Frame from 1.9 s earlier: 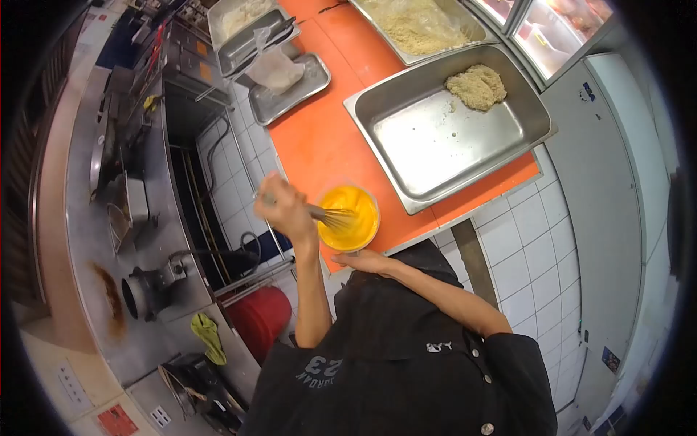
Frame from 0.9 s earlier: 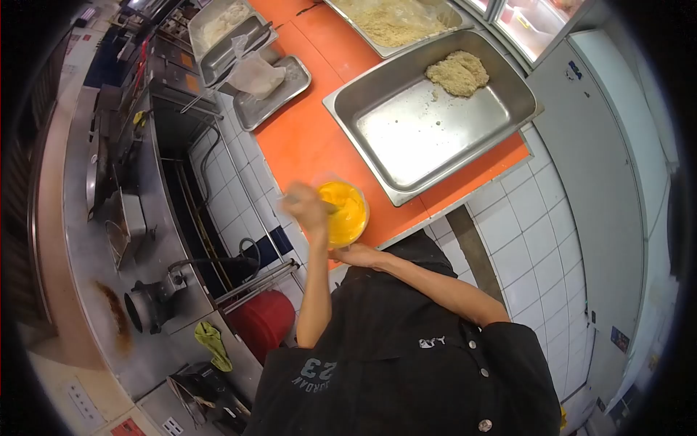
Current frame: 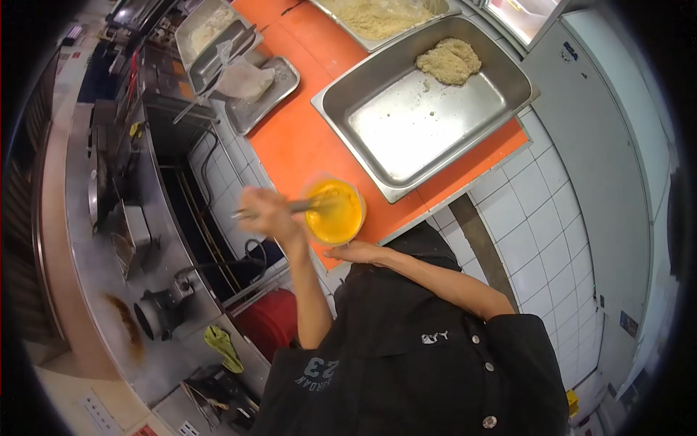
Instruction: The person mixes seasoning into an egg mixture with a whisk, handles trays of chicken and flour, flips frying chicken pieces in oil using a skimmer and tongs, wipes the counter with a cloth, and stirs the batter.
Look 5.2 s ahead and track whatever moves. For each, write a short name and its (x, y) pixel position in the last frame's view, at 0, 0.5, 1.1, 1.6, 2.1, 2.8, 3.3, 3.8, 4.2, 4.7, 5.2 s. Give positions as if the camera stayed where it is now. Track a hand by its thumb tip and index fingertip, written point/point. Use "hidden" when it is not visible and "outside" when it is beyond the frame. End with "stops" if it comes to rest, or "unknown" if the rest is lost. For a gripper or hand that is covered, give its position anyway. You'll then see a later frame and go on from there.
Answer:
metal whisk: (292, 207) (297, 208) (316, 206) (313, 206) (301, 208) (303, 204) (292, 198) (302, 195) (288, 210) (297, 215) (311, 196)
left hand: (258, 186)/(268, 202) (257, 192)/(270, 208) (269, 182)/(283, 194) (286, 187)/(297, 202) (274, 188)/(285, 203) (277, 177)/(286, 195) (273, 168)/(284, 182) (291, 171)/(299, 184) (259, 184)/(268, 192) (252, 187)/(265, 207) (290, 168)/(301, 184)
right hand: (325, 252)/(326, 249) (324, 252)/(325, 248) (324, 256)/(325, 244) (328, 255)/(327, 243) (332, 253)/(334, 247) (331, 254)/(344, 257) (329, 251)/(331, 249) (325, 251)/(326, 247) (326, 252)/(333, 253) (327, 244)/(329, 242) (334, 254)/(337, 248)

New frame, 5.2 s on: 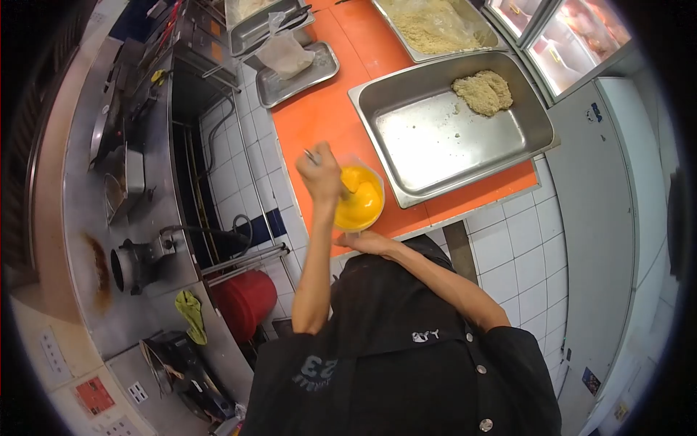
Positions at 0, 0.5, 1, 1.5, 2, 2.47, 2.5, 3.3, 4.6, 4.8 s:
left hand: (319, 147)/(326, 166) (322, 157)/(327, 173) (310, 165)/(321, 178) (319, 163)/(328, 180) (303, 160)/(313, 179) (296, 151)/(304, 176) (282, 152)/(292, 179) (301, 153)/(311, 168) (229, 291)/(229, 286) (182, 317)/(180, 315)
right hand: (336, 244)/(338, 240) (337, 242)/(345, 246) (340, 241)/(343, 245) (346, 241)/(353, 248) (346, 243)/(351, 246) (348, 240)/(355, 243) (348, 239)/(355, 243) (346, 239)/(359, 242) (379, 269)/(387, 253) (282, 291)/(289, 276)

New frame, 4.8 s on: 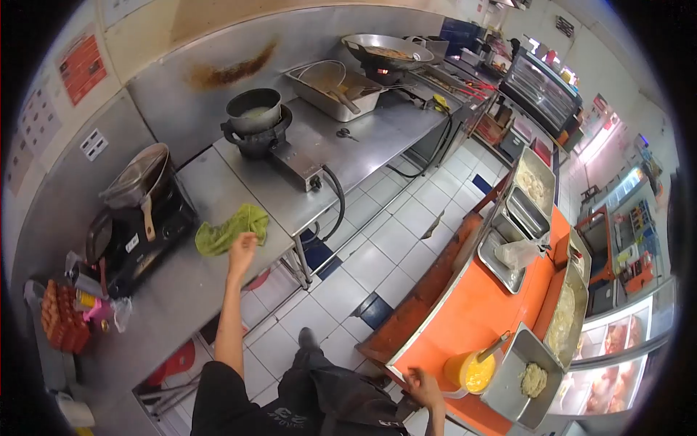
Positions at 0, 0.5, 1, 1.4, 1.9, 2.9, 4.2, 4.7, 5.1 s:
green cloth: (231, 230) (297, 232) (420, 195) (401, 122) (390, 133) stops
fine-mesh skimmer: hidden (357, 91) (357, 91) (357, 91) (354, 87) (349, 89) (388, 46) (393, 46) (370, 55)
left hand: (257, 241)/(254, 234) (299, 224)/(306, 240) (418, 163)/(417, 165) (403, 91)/(405, 94) (382, 82)/(386, 84) (398, 100)/(404, 107) (404, 45)/(402, 45) (415, 40)/(410, 37) (387, 42)/(382, 41)
right hand: (405, 376)/(412, 370) (351, 261)/(361, 255) (437, 165)/(427, 164) (428, 145)/(423, 150) (454, 137)/(450, 142) (430, 102)/(432, 105) (478, 149)/(476, 152) (470, 143)/(468, 146) (462, 128)/(460, 130)

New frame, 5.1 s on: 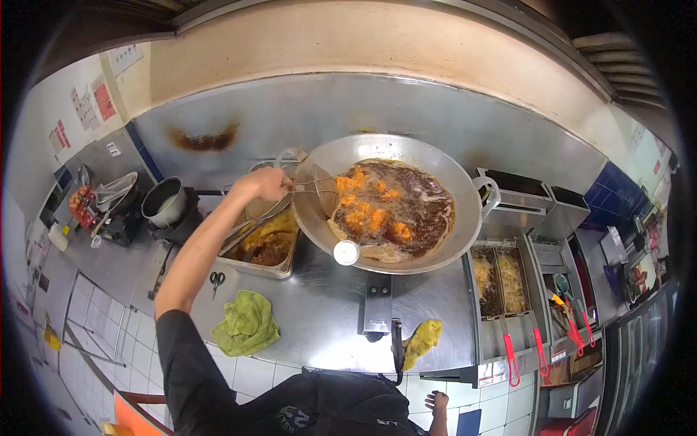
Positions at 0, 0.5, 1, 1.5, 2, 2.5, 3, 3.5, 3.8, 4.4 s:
fine-mesh skimmer: (323, 192) (383, 192) (398, 207) (456, 225) (410, 192) (357, 180) (337, 191) (378, 188) (389, 196) (382, 181)
left hand: (280, 192)/(290, 184) (337, 195)/(343, 191) (337, 199)/(355, 190) (426, 244)/(423, 245) (378, 208)/(378, 206) (293, 203)/(301, 190) (288, 189)/(299, 181) (337, 198)/(344, 191) (341, 196)/(349, 186) (338, 198)/(342, 192)
right hand: (435, 392)/(432, 391) (413, 418)/(410, 418) (420, 408)/(418, 409) (414, 411)/(410, 410) (411, 407)/(408, 405) (414, 415)/(410, 415) (426, 411)/(423, 409) (416, 423)/(413, 423) (426, 412)/(422, 412) (430, 413)/(426, 413)

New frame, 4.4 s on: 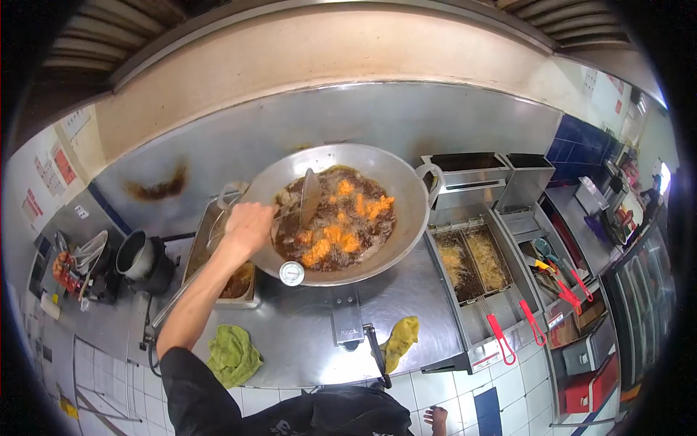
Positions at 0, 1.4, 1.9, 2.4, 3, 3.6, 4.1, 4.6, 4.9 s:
fine-mesh skimmer: (309, 197) (341, 198) (338, 207) (285, 210) (289, 233) (256, 236) (236, 233) (207, 238) (208, 245)
left hand: (265, 225)/(269, 218) (307, 216)/(310, 206) (295, 223)/(301, 215) (248, 233)/(252, 224) (243, 241)/(250, 232) (241, 304)/(237, 290) (229, 307)/(226, 293) (212, 316)/(212, 305) (207, 292)/(215, 289)
right hand: (433, 407)/(430, 407) (439, 422)/(435, 422) (440, 409)/(436, 405) (422, 420)/(419, 419) (419, 422)/(416, 421) (320, 304)/(317, 297) (274, 262)/(269, 259) (372, 345)/(371, 344) (430, 390)/(431, 389)

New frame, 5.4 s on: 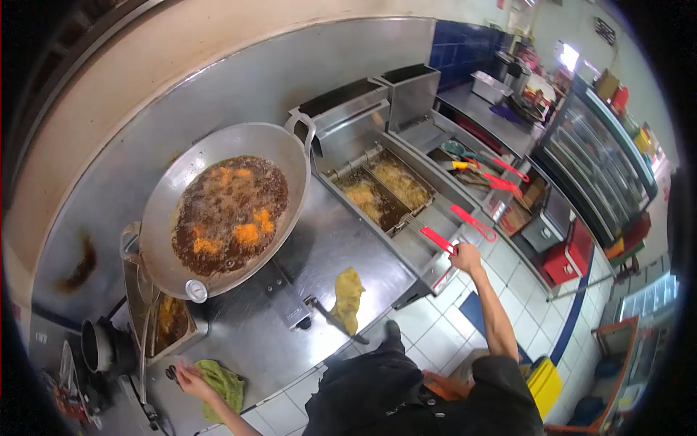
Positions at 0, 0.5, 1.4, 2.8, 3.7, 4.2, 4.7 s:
red-handled fryer basket: (371, 199) (379, 197) (386, 199) (398, 186) (393, 193) stops
left hand: (179, 368)/(181, 361) (341, 399)/(340, 399) (365, 377)/(364, 377) (412, 366)/(407, 366) (407, 351)/(406, 352) (413, 355)/(413, 357) (406, 355)/(405, 356)
right hand: (452, 257)/(456, 257) (462, 259)/(462, 259) (447, 255)/(449, 255) (465, 261)/(463, 257) (485, 218)/(487, 217) (483, 234)/(485, 234) (479, 237)/(481, 237)

